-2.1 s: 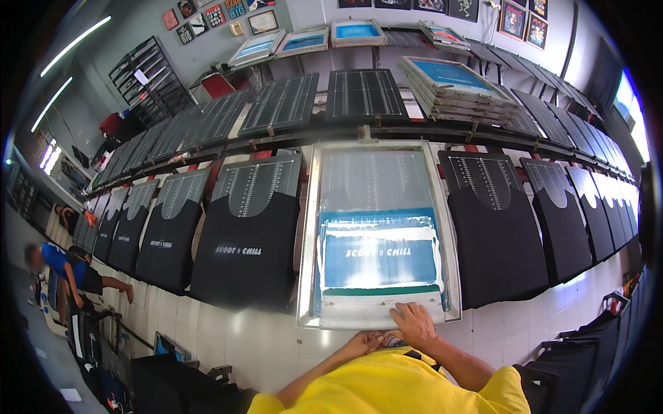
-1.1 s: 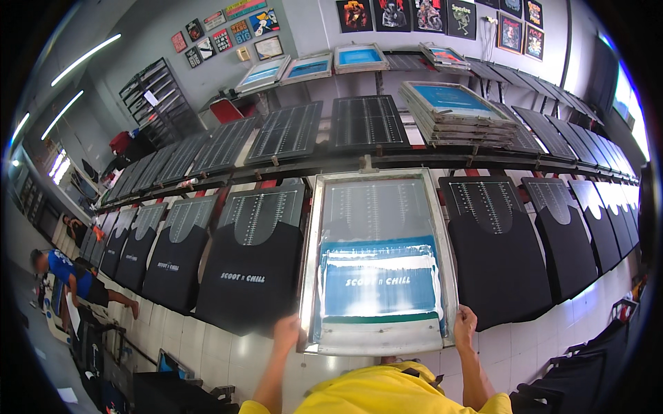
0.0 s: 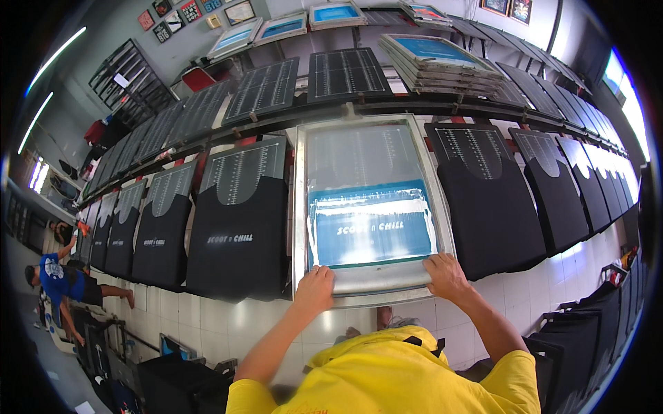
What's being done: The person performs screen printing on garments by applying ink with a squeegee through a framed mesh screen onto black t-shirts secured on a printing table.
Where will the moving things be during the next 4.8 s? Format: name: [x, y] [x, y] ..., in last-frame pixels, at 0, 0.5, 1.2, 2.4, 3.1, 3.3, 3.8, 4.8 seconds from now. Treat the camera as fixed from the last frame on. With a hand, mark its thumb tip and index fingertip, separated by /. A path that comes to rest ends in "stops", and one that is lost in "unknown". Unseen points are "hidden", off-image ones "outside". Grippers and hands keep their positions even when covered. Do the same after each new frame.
aluminum squeegee with green blade: [379, 277] [377, 285] [373, 243] [376, 280] [371, 225] [371, 225] [373, 281] [376, 222]
left hand: [323, 293]/[328, 278] [323, 296]/[330, 281] [316, 253]/[323, 243] [317, 287]/[326, 273] [317, 233]/[323, 225] [316, 234]/[323, 226] [318, 286]/[325, 274] [335, 233]/[332, 213]
right hand: [431, 281]/[425, 264] [434, 280]/[429, 270] [427, 246]/[423, 237] [433, 276]/[429, 266] [423, 225]/[422, 218] [424, 228]/[422, 221] [429, 274]/[426, 264] [383, 228]/[379, 218]

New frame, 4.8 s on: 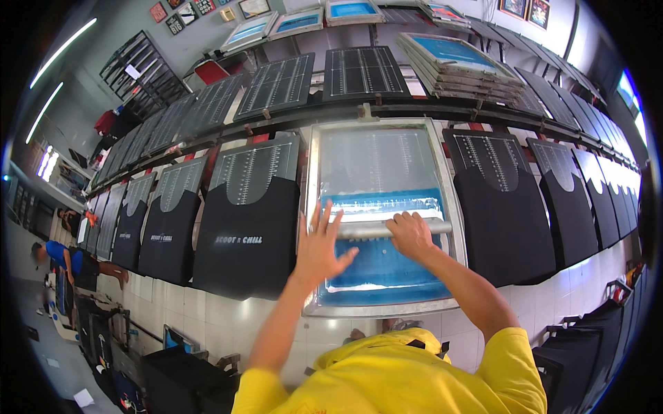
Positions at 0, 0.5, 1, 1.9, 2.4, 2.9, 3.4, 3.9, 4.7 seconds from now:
aluminum squeegee with green blade: [387, 230] [388, 221] [387, 212] [390, 287] [388, 299] [388, 299] [388, 299] [387, 300] [385, 275]
left hand: [346, 243]/[343, 222] [386, 315]/[392, 331] [387, 316]/[384, 333] [386, 317]/[381, 335] [385, 324]/[386, 332] [298, 285]/[298, 284] [298, 288]/[297, 291] [331, 322]/[338, 300] [330, 284]/[338, 270]
right hand: [395, 237]/[391, 227] [404, 233]/[401, 220] [400, 220]/[397, 209] [406, 293]/[402, 287] [399, 318]/[400, 298] [464, 269]/[464, 261] [464, 269]/[463, 264] [442, 314]/[437, 289] [443, 276]/[438, 264]

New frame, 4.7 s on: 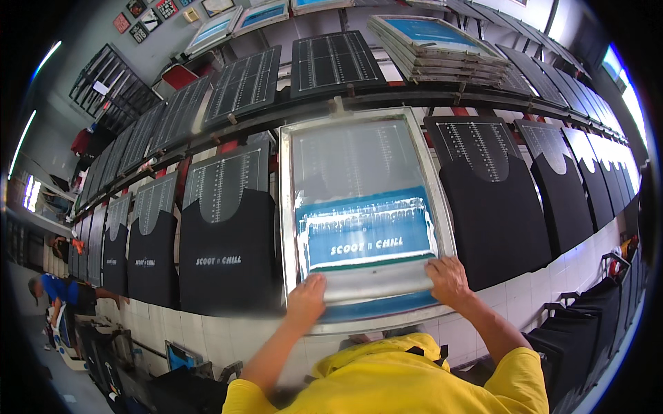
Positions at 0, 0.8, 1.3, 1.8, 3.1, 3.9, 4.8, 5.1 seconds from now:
metal-framed printing screen with blue stencil: [362, 213] [362, 213] [362, 213] [362, 213] [363, 211] [362, 208] [469, 201] [495, 200]
aluminum squeegee with green blade: [373, 282] [375, 304] [369, 237] [373, 286] [497, 276] stops
left hand: [316, 295]/[323, 280] [316, 314]/[324, 300] [309, 250]/[317, 238] [311, 307]/[320, 291] [285, 296]/[286, 297] [277, 290]/[282, 296] [382, 293]/[380, 294] [422, 278]/[418, 279]
right hand: [435, 278]/[429, 268] [435, 299]/[430, 288] [425, 238]/[424, 231] [435, 291]/[430, 280] [457, 265]/[454, 258] [453, 261]/[452, 258] [533, 252]/[528, 254] [548, 242]/[543, 246]

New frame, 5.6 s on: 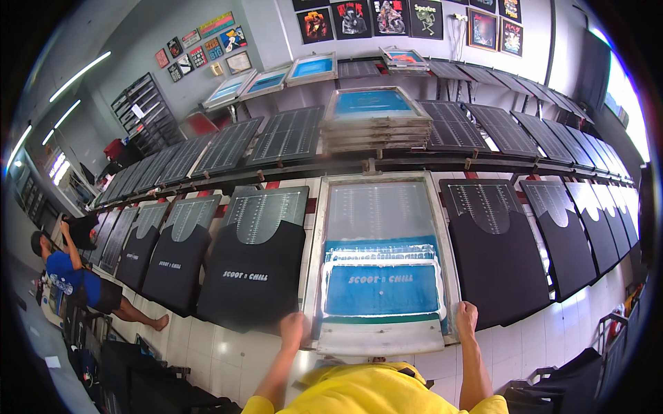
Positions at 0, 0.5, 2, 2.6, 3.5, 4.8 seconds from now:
aluminum squeegee with green blade: [380, 335] [380, 335] [385, 326] [388, 316] [388, 292] [386, 326]
left hand: [300, 314]/[302, 315] [302, 316]/[304, 319] [362, 362]/[364, 368] [388, 342]/[395, 350] [385, 352]/[381, 369] [384, 353]/[378, 370]
right hand: [462, 303]/[459, 309] [463, 300]/[461, 303] [412, 349]/[403, 329] [410, 329]/[405, 317] [405, 302]/[404, 290] [407, 332]/[404, 324]

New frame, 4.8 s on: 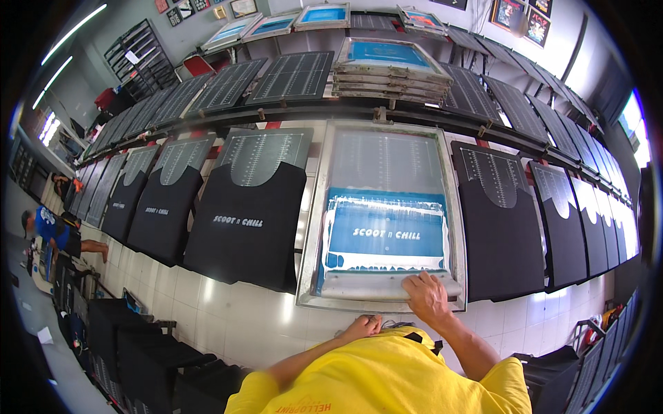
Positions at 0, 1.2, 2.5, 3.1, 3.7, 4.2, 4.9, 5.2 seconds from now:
aluminum squeegee with green blade: [385, 286] [381, 293] [377, 294] [380, 294] [384, 294] [385, 243] [381, 300] [381, 269]
left hand: [381, 314]/[373, 332] [383, 315]/[380, 328] [297, 273]/[295, 269] [323, 310]/[325, 288] [326, 295]/[335, 282] [331, 243]/[340, 233] [324, 300]/[334, 289] [325, 268]/[336, 256]
right hand: [408, 294]/[407, 286] [393, 316]/[398, 294] [460, 274]/[459, 268] [432, 316]/[436, 288] [440, 302]/[438, 293] [437, 253]/[436, 243] [439, 307]/[435, 294] [437, 275]/[434, 264]

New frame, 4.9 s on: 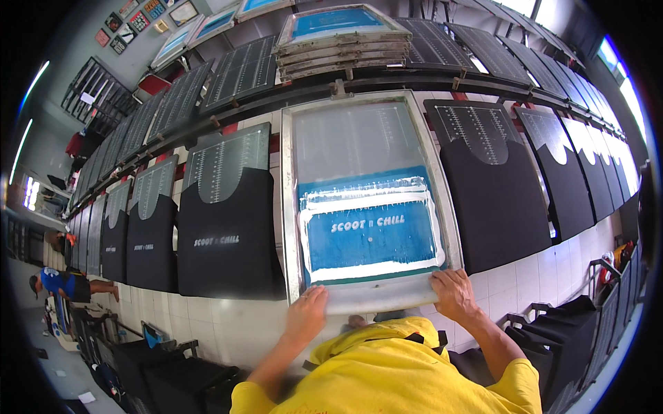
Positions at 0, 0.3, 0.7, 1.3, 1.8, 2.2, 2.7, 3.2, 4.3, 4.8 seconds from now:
aluminum squeegee with green blade: [377, 291] [371, 259] [366, 213] [374, 275] [366, 215] [374, 278] [367, 226] [364, 206] [368, 193] [368, 204]
left hand: [317, 304]/[325, 291] [312, 271]/[320, 256] [307, 230]/[315, 219] [315, 286]/[322, 274] [305, 228]/[313, 218] [313, 291]/[320, 279] [308, 241]/[315, 228] [304, 222]/[309, 208] [378, 305]/[377, 322] [378, 306]/[376, 321]
right hand: [439, 290]/[432, 279] [433, 256]/[427, 245] [425, 217]/[421, 208] [434, 272]/[429, 260] [422, 215]/[420, 208] [434, 277]/[429, 266] [426, 229]/[423, 220] [380, 216]/[377, 201] [387, 202]/[384, 190] [388, 208]/[386, 199]

